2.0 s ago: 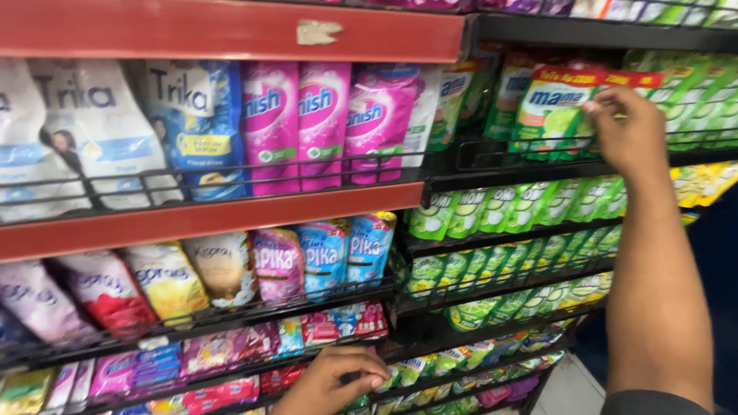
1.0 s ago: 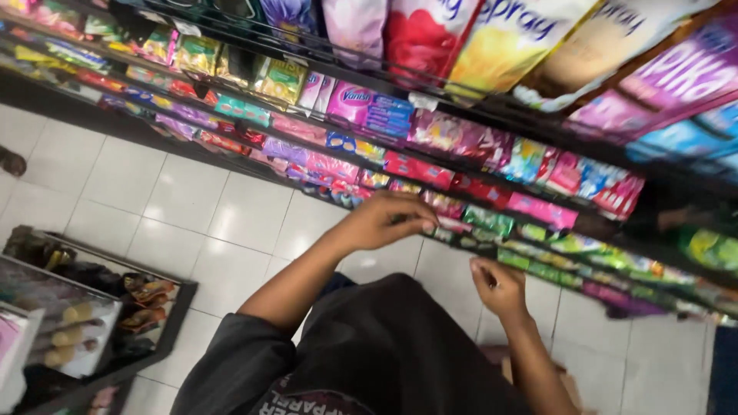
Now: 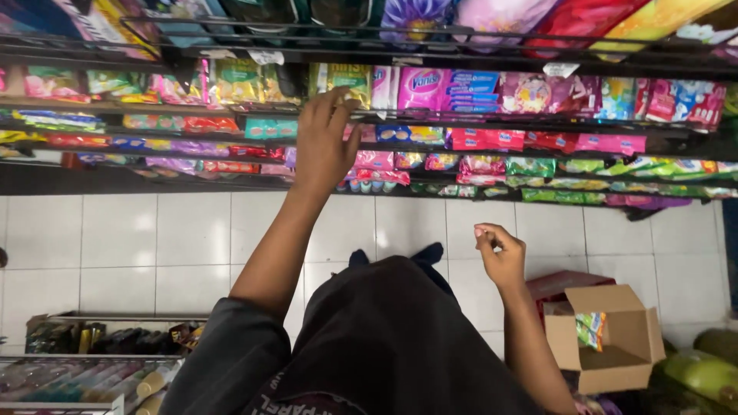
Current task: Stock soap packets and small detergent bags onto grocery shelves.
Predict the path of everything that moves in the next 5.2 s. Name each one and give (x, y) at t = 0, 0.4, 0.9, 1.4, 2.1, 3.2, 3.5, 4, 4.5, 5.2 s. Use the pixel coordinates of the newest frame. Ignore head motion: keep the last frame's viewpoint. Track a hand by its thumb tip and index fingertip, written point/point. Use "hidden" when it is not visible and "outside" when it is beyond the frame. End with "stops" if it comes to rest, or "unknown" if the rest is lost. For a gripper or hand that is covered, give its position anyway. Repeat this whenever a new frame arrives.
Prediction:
left hand: (360, 129)/(355, 103) (342, 128)/(330, 98) (352, 131)/(327, 100) (362, 205)/(333, 168) (245, 226)/(243, 221) (5, 106)/outside outside outside outside outside
right hand: (477, 232)/(478, 226) (501, 263)/(496, 262) (538, 266)/(536, 262) (512, 217)/(508, 214) (383, 199)/(382, 206) (355, 131)/(364, 127) (293, 129)/(299, 122) (109, 124)/(109, 120) (99, 137)/(96, 132) (161, 122)/(160, 115)

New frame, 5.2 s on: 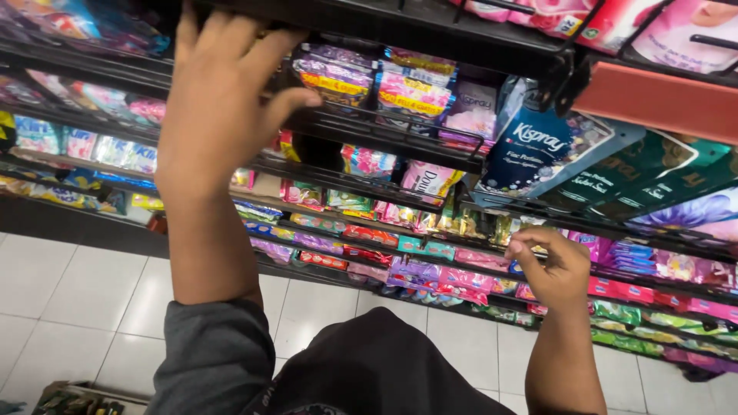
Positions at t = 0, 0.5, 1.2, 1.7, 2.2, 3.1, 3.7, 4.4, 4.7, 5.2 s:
left hand: (320, 103)/(302, 36) (239, 68)/(219, 9) (235, 89)/(232, 12) (221, 37)/(237, 17) (219, 36)/(259, 8) (190, 12)/outside (349, 193)/(319, 136) (380, 168)/(345, 137) (372, 167)/(344, 142) (345, 218)/(342, 208)
right hand: (513, 243)/(516, 238) (456, 242)/(459, 236) (291, 302)/(293, 295) (277, 315)/(279, 306) (287, 312)/(287, 303) (292, 320)/(293, 308) (346, 348)/(343, 335) (425, 386)/(420, 372) (427, 396)/(423, 380) (393, 375)/(389, 361)

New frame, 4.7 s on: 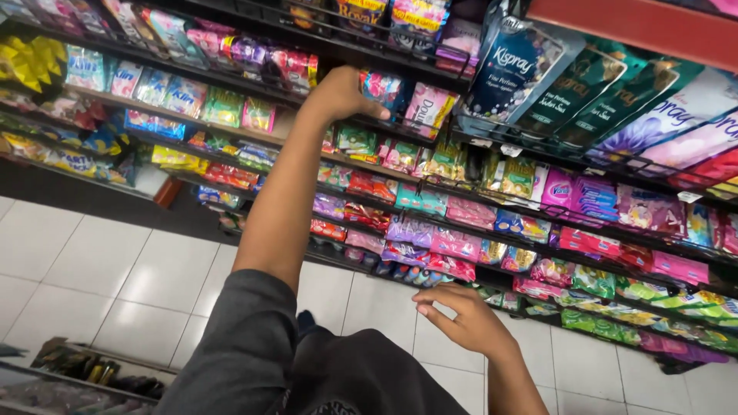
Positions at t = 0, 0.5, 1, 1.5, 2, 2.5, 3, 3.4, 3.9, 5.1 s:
left hand: (383, 119)/(359, 99) (356, 165)/(354, 155) (302, 146)/(303, 123) (268, 127)/(268, 108) (250, 122)/(250, 100) (192, 107)/(190, 107) (134, 36)/(123, 13) (126, 27)/(113, 10) outside outside
right hand: (421, 310)/(417, 299) (392, 292)/(389, 283) (272, 236)/(275, 228) (195, 206)/(199, 201) (183, 200)/(187, 195) (219, 168)/(223, 167) (252, 141)/(253, 138) (247, 136)/(250, 136) (248, 140)/(250, 138) (255, 146)/(257, 143)

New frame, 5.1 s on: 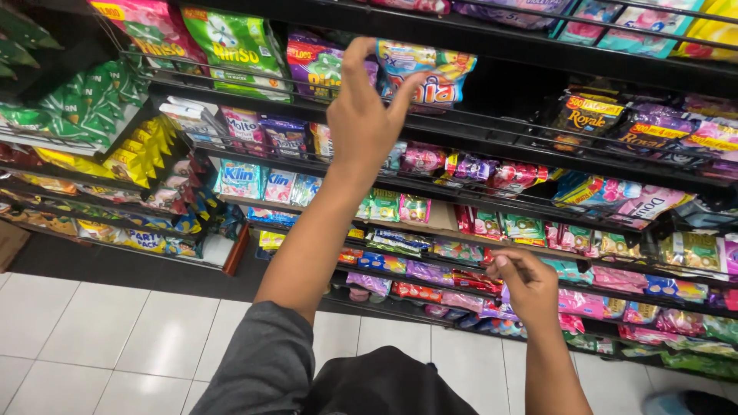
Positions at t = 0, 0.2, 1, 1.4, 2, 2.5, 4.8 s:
left hand: (419, 77)/(367, 43) (409, 104)/(380, 80) (409, 286)/(405, 286) (436, 255)/(432, 253) (487, 235)/(483, 235) (567, 316)/(562, 323) outside
right hand: (500, 260)/(494, 255) (503, 263)/(497, 257) (535, 254)/(521, 266) (653, 252)/(633, 261) outside/(714, 257) (670, 307)/(670, 307) outside

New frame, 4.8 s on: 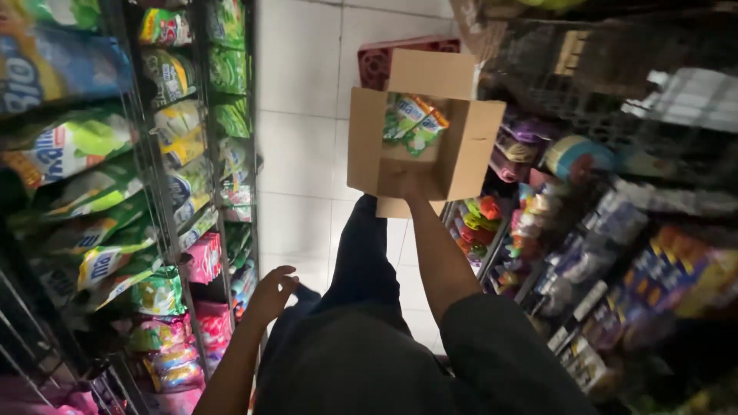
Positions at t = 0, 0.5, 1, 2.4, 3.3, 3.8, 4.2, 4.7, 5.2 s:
green Mama dish soap pouch: (415, 121) (415, 121) (446, 121) hidden outside outside outside outside outside
left hand: (294, 276)/(290, 266) (303, 271)/(300, 260) (306, 308)/(303, 305) outside outside outside outside outside outside
right hand: (395, 163)/(397, 165) (412, 124)/(407, 122) (454, 142)/(445, 136) outside outside outside outside outside outside

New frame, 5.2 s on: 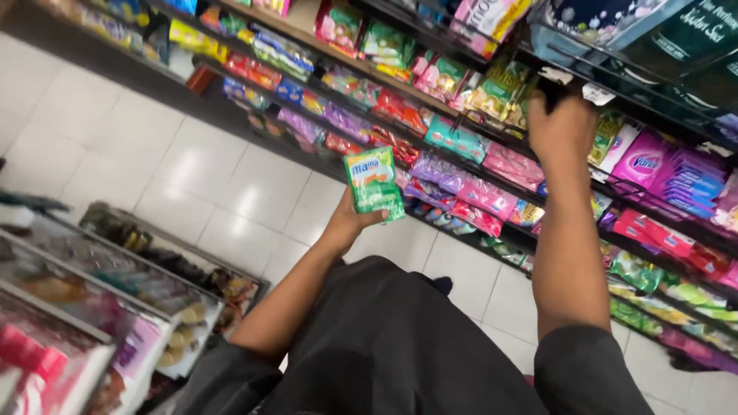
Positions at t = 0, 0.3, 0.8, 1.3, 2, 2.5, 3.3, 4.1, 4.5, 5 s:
green Mama dish soap pouch: (375, 184) (361, 158) (374, 154) (402, 173) (443, 230) (398, 204) (381, 190) (441, 193) (478, 198) (475, 192)
black handheld barcode scanner: (553, 92) (525, 134) (445, 224) (470, 245) (491, 277) (430, 239) (405, 232) (473, 232) (516, 239) (557, 194)
left hand: (388, 217)/(378, 181) (369, 193)/(363, 154) (371, 173)/(371, 147) (409, 209)/(395, 167) (437, 221)/(444, 222) (385, 223)/(402, 191) (354, 218)/(393, 173) (410, 225)/(444, 204) (448, 236)/(480, 210) (459, 232)/(476, 197)
right hand: (538, 97)/(560, 99) (505, 168)/(545, 155) (431, 243)/(438, 232) (462, 264)/(467, 262) (512, 265)/(490, 259) (444, 235)/(430, 228) (421, 232)/(409, 222) (488, 231)/(474, 219) (527, 243)/(516, 225) (551, 224)/(563, 195)

